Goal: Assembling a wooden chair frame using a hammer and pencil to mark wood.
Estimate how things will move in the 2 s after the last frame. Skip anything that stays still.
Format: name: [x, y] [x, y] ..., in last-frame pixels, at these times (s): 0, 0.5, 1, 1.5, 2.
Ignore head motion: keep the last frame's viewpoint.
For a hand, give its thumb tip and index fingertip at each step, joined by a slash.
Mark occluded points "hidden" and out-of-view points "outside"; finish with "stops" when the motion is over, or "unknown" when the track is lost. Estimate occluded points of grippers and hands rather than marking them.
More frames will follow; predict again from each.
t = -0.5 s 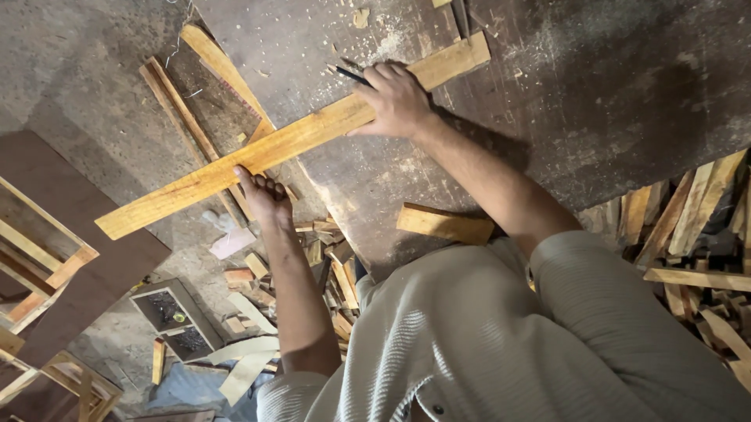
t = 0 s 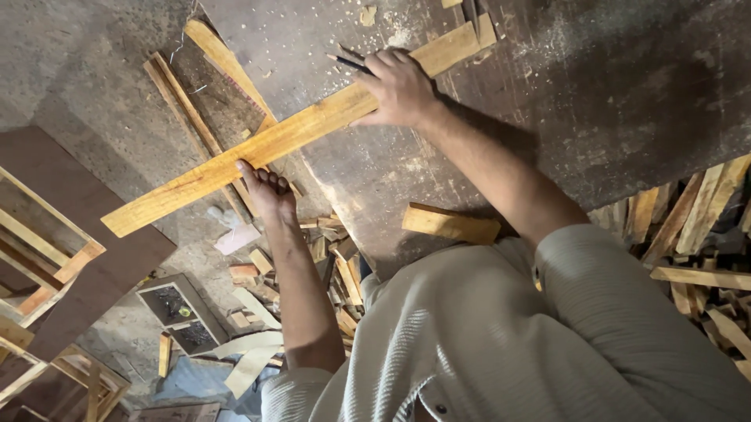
long yellow wooden plank: [299, 129] [279, 184] [276, 248] outside hidden
black pencil: [353, 66] [387, 107] [327, 231] [301, 296] [360, 251]
left hand: [235, 163]/[256, 177] [254, 199]/[269, 205] [243, 285]/[255, 280] [212, 387]/[219, 378] [363, 303]/[367, 301]
right hand: [356, 127]/[358, 76] [396, 167]/[377, 123] [342, 250]/[317, 233] [313, 314]/[292, 300] [377, 272]/[359, 260]

